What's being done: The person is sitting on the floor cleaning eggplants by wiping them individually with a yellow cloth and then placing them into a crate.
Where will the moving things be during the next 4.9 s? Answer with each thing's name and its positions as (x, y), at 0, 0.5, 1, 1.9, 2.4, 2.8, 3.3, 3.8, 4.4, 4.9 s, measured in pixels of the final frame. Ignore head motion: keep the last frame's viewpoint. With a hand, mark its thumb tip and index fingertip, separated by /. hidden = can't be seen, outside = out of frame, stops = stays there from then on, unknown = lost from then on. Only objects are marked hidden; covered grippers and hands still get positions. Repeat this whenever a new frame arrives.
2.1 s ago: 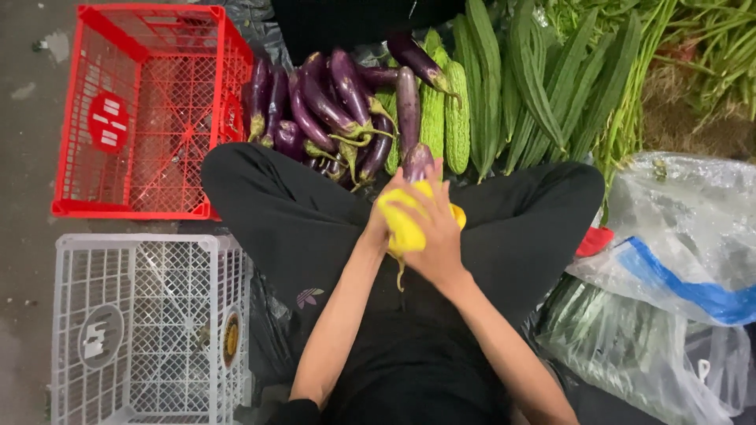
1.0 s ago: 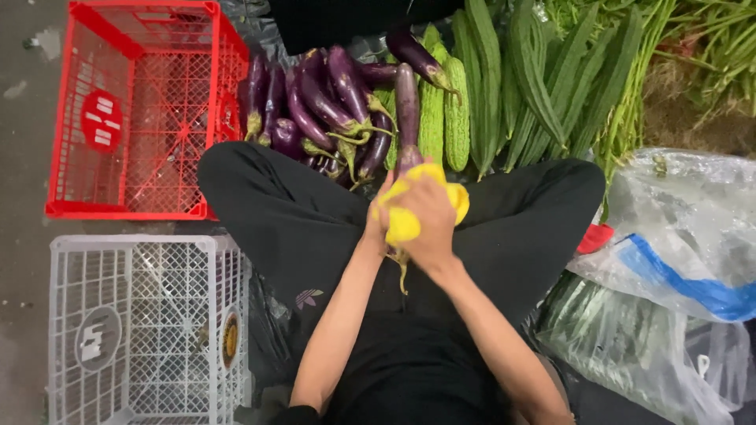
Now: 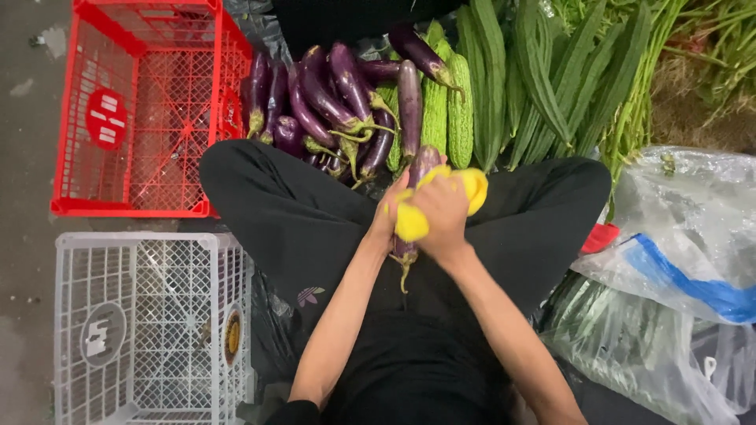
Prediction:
purple eggplant: (415, 204) (412, 199) (420, 213) (414, 207) (422, 217) (429, 223) (423, 213) (401, 209) (408, 204) (408, 199)
yellow cloth: (437, 198) (425, 213) (445, 163) (420, 210) (441, 181) (454, 190) (460, 156) (407, 192) (447, 161) (414, 207)
left hand: (404, 185)/(420, 171) (419, 190)/(427, 154) (412, 182)/(414, 168) (423, 200)/(423, 181) (413, 192)/(427, 179) (426, 197)/(438, 180) (416, 197)/(423, 161) (398, 195)/(386, 174) (394, 177)/(411, 166) (390, 160)/(414, 147)
right hand: (400, 192)/(404, 205) (395, 201)/(410, 218) (417, 139)/(435, 153) (401, 209)/(410, 172) (401, 164)/(424, 165) (424, 165)/(445, 179) (438, 132)/(456, 139) (404, 202)/(425, 154) (432, 168)/(478, 117) (399, 233)/(392, 200)

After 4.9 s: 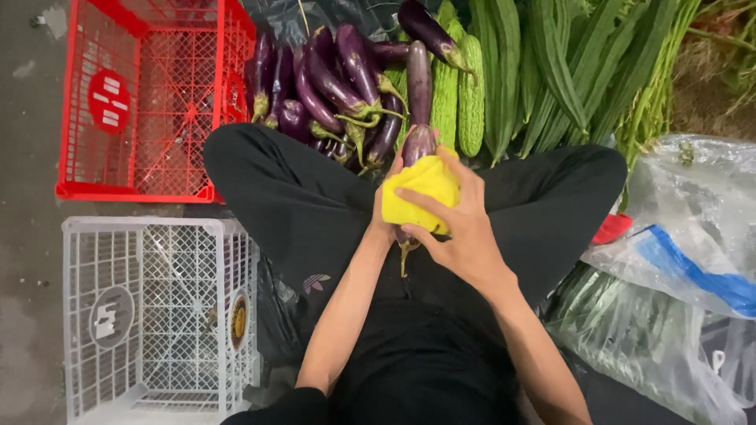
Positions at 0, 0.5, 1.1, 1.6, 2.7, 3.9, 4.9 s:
purple eggplant: (415, 187) (410, 192) (420, 196) (416, 182) (389, 184) (415, 190) (418, 189)
yellow cloth: (422, 195) (437, 164) (452, 148) (420, 232) (415, 215) (428, 224) (431, 227)
left hand: (397, 146)/(423, 132) (426, 197)/(416, 163) (410, 169)/(417, 146) (407, 146)/(419, 121) (369, 153)/(398, 124) (407, 156)/(426, 140) (402, 170)/(422, 140)
right hand: (406, 222)/(399, 188) (407, 196)/(418, 146) (430, 153)/(436, 133) (404, 242)/(410, 220) (396, 223)/(408, 199) (400, 235)/(405, 212) (404, 237)/(403, 215)

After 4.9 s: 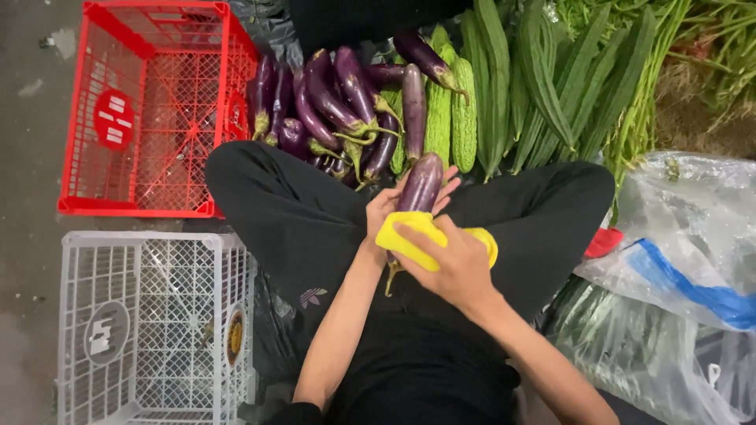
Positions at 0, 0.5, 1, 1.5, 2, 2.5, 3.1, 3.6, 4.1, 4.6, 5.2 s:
purple eggplant: (415, 204) (409, 207) (410, 215) (418, 214) (413, 210) (414, 209) (412, 206) (425, 220) (399, 199) (413, 219) (395, 200)
yellow cloth: (428, 241) (422, 245) (448, 204) (444, 215) (430, 248) (427, 251) (424, 253) (460, 170) (412, 223) (447, 173) (412, 248)
left hand: (400, 187)/(418, 158) (382, 172)/(419, 147) (406, 182)/(428, 154) (413, 168)/(453, 176) (401, 176)/(433, 160) (402, 175)/(418, 163) (401, 174)/(411, 162) (423, 195)/(437, 170) (394, 179)/(405, 165) (409, 184)/(422, 175) (377, 167)/(408, 150)
right hand: (402, 251)/(400, 230) (402, 256)/(402, 230) (431, 217)/(439, 188) (416, 230)/(423, 199) (407, 261)/(403, 246) (403, 266)/(393, 245) (403, 265)/(394, 245) (447, 162)/(460, 145) (402, 222)/(412, 205) (434, 173)/(455, 157) (401, 249)/(417, 219)

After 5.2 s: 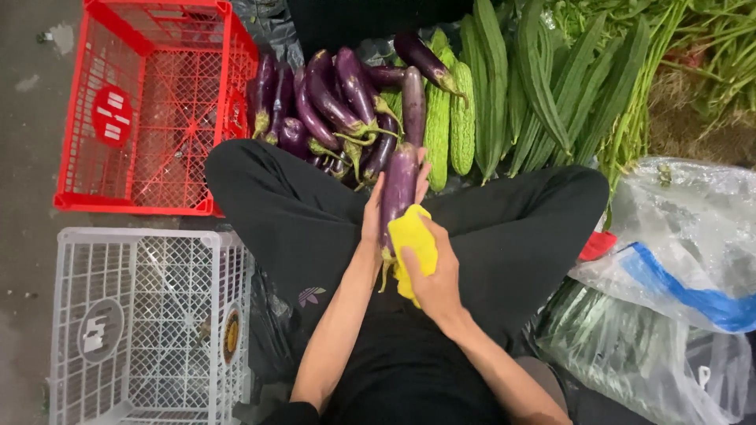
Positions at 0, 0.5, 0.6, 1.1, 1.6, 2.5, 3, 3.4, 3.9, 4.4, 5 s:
purple eggplant: (397, 201) (406, 219) (408, 208) (423, 226) (408, 220) (413, 206) (414, 214) (419, 220) (422, 211) (422, 219) (427, 231)
yellow cloth: (413, 248) (434, 174) (421, 203) (457, 179) (429, 211) (422, 257) (430, 221) (447, 208) (424, 254) (456, 179) (468, 205)
left hand: (380, 167)/(411, 150) (398, 182)/(409, 194) (391, 195)/(408, 191) (413, 191)/(427, 179) (388, 178)/(419, 156) (401, 182)/(411, 149) (398, 182)/(431, 167) (424, 187)/(442, 168) (415, 187)/(428, 158) (415, 194)/(425, 170) (428, 197)/(446, 211)
right hand: (403, 249)/(419, 220) (416, 183)/(433, 159) (399, 215)/(405, 185) (437, 185)/(449, 164) (409, 223)/(416, 197) (395, 271)/(396, 242) (408, 228)/(411, 205) (427, 216)/(431, 191) (402, 265)/(401, 235) (441, 168)/(456, 152) (475, 184)/(446, 169)

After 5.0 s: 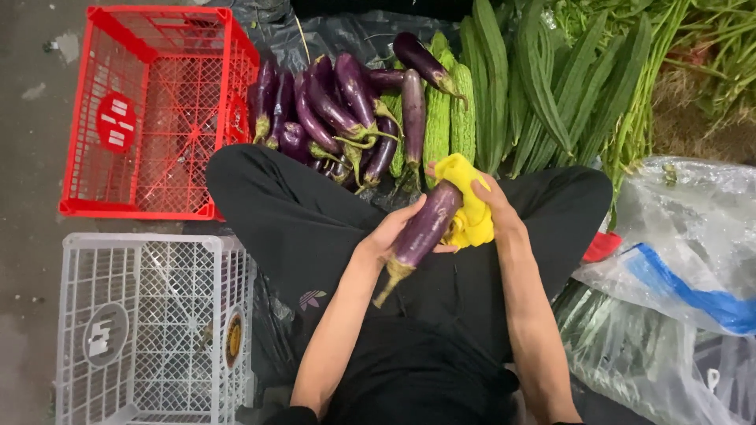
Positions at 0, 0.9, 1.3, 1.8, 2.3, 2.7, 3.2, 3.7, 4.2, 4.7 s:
purple eggplant: (425, 228) (427, 247) (423, 249) (425, 251) (424, 239) (420, 241) (422, 237) (422, 242) (401, 205) (390, 192)
yellow cloth: (465, 201) (474, 209) (474, 214) (478, 216) (468, 204) (464, 209) (468, 206) (471, 209) (468, 200) (432, 240)
left hand: (425, 194)/(444, 207) (449, 237)/(455, 232) (441, 227)/(452, 229) (443, 235)/(454, 234) (438, 214)/(444, 219) (440, 214)/(441, 219) (442, 216)/(446, 221) (441, 221)/(445, 223) (388, 174)/(416, 169) (365, 173)/(397, 171)
right hand: (472, 179)/(443, 165) (469, 185)/(450, 183) (473, 214)/(449, 187) (483, 198)/(458, 184) (475, 182)/(459, 172) (455, 223)/(439, 184) (456, 208)/(452, 176) (458, 198)/(447, 183) (472, 193)/(488, 174) (422, 282)/(419, 213)

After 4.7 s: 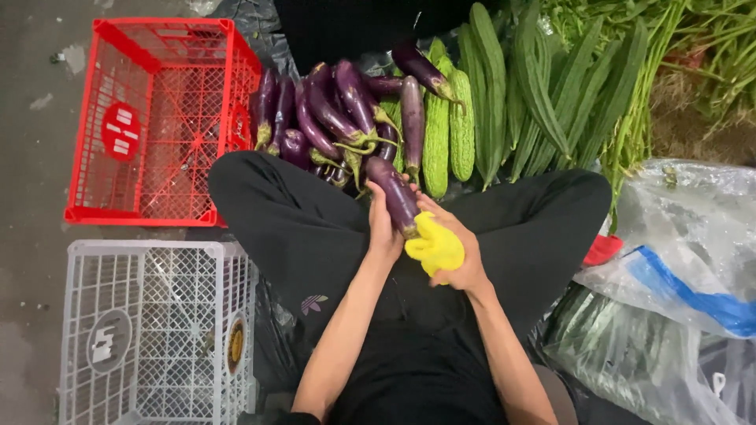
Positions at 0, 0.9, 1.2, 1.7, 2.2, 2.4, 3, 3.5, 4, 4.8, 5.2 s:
purple eggplant: (393, 198) (413, 214) (366, 240) (145, 299) (192, 283) (203, 280) (178, 290) stops
yellow cloth: (435, 246) (482, 194) (472, 195) (459, 188) (453, 190) (454, 190) (454, 194) (460, 202) (465, 205) (408, 273) (387, 324)
left hand: (368, 180)/(400, 178) (418, 209)/(415, 185) (389, 257)/(361, 196) (153, 294)/(113, 279) (191, 267)/(182, 251) (189, 275)/(188, 262) (197, 208)/(204, 190) (184, 186)/(185, 163) (229, 186)/(221, 173) (400, 249)/(406, 244) (387, 271)/(409, 252)
right hand: (425, 287)/(421, 219) (484, 184)/(496, 177) (469, 185)/(485, 170) (460, 173)/(465, 160) (457, 175)/(459, 163) (457, 175)/(461, 165) (451, 181)/(465, 169) (455, 186)/(466, 178) (463, 188)/(473, 185) (337, 134)/(327, 119) (293, 174)/(275, 168)

